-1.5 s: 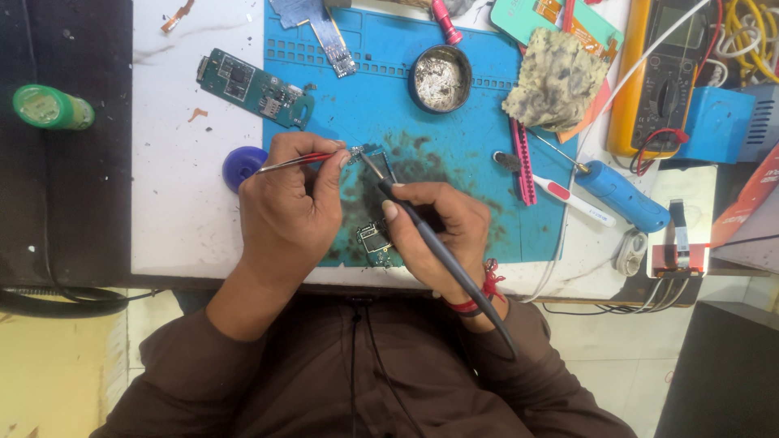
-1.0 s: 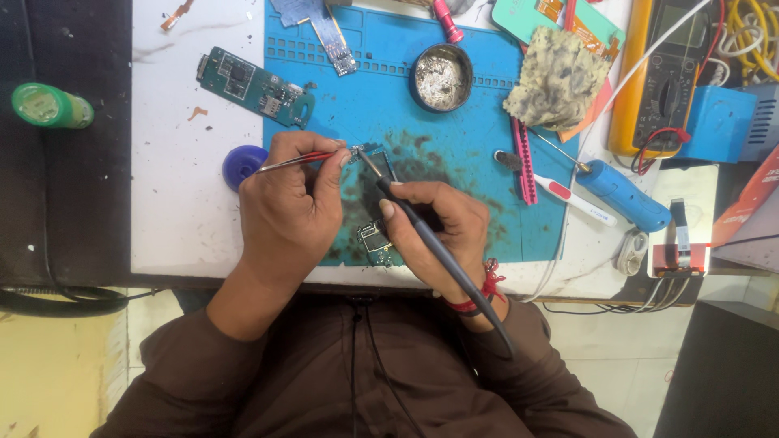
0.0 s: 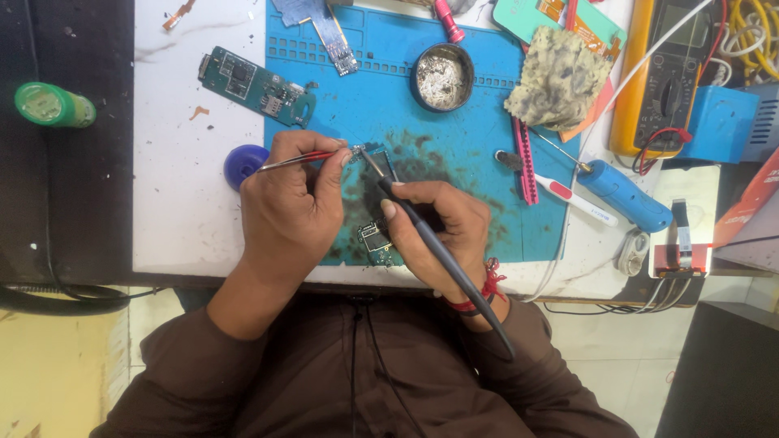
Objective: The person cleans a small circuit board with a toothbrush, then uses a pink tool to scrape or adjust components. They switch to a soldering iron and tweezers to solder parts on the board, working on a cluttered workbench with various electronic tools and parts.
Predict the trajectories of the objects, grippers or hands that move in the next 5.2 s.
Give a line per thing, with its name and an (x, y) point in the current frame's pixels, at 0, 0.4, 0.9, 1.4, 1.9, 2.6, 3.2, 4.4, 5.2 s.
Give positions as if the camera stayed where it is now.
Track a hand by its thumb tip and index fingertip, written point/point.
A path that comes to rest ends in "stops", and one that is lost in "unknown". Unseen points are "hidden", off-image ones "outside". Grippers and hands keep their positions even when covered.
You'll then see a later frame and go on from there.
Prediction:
black soldering iron: (432, 238) (433, 236) (432, 238) (432, 237) (432, 239) (435, 239) (430, 238) (434, 254) (379, 244)
red tweezers: (303, 158) (302, 158) (302, 158) (303, 158) (302, 158) (302, 158) (300, 158) (262, 159) (234, 172)
phone circuit board with long narrow arm: (377, 236) (377, 236) (377, 236) (377, 236) (377, 236) (377, 236) (377, 236) (401, 200) (404, 156)
left hand: (343, 153)/(327, 148) (344, 152)/(330, 149) (344, 153)/(328, 149) (343, 152)/(328, 147) (344, 152)/(329, 148) (343, 152)/(327, 147) (342, 151)/(328, 148) (317, 153)/(297, 143) (290, 158)/(262, 146)
right hand: (391, 202)/(399, 188) (390, 201)/(398, 186) (389, 202)/(396, 186) (390, 202)/(396, 185) (390, 203)/(397, 189) (390, 203)/(398, 187) (387, 203)/(394, 184) (409, 230)/(428, 189) (367, 208)/(358, 177)

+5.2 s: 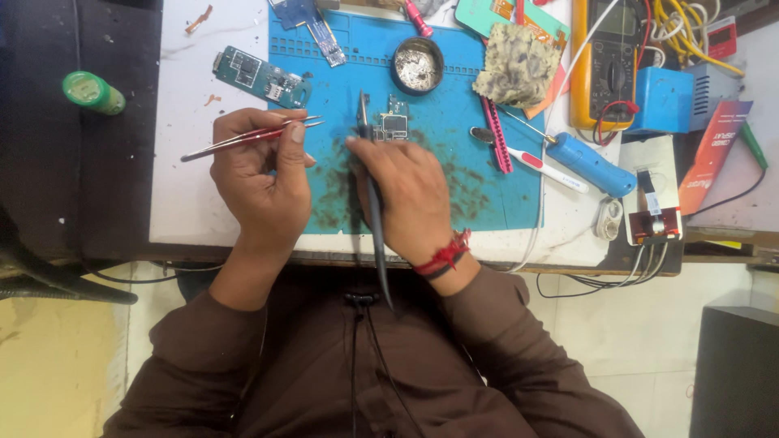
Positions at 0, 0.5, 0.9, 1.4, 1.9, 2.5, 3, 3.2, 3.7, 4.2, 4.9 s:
black soldering iron: (374, 201) (366, 187) (420, 211) (404, 208) (428, 224) (432, 233) stops
red tweezers: (252, 137) (230, 134) (287, 136) (302, 157) (311, 160) (329, 167) (328, 164) stops
phone circuit board with long narrow arm: (389, 127) (350, 87) (353, 82) (353, 80) stops
left hand: (297, 127)/(274, 117) (278, 121)/(256, 117) (332, 136)/(325, 130) (339, 157)/(327, 145) (348, 157)/(339, 149) (360, 163)/(351, 156) stops
right hand: (362, 172)/(352, 140) (352, 151)/(342, 118) (388, 177)/(398, 147) (376, 174)/(385, 144) (401, 197)/(408, 178) (397, 204)/(406, 195) stops

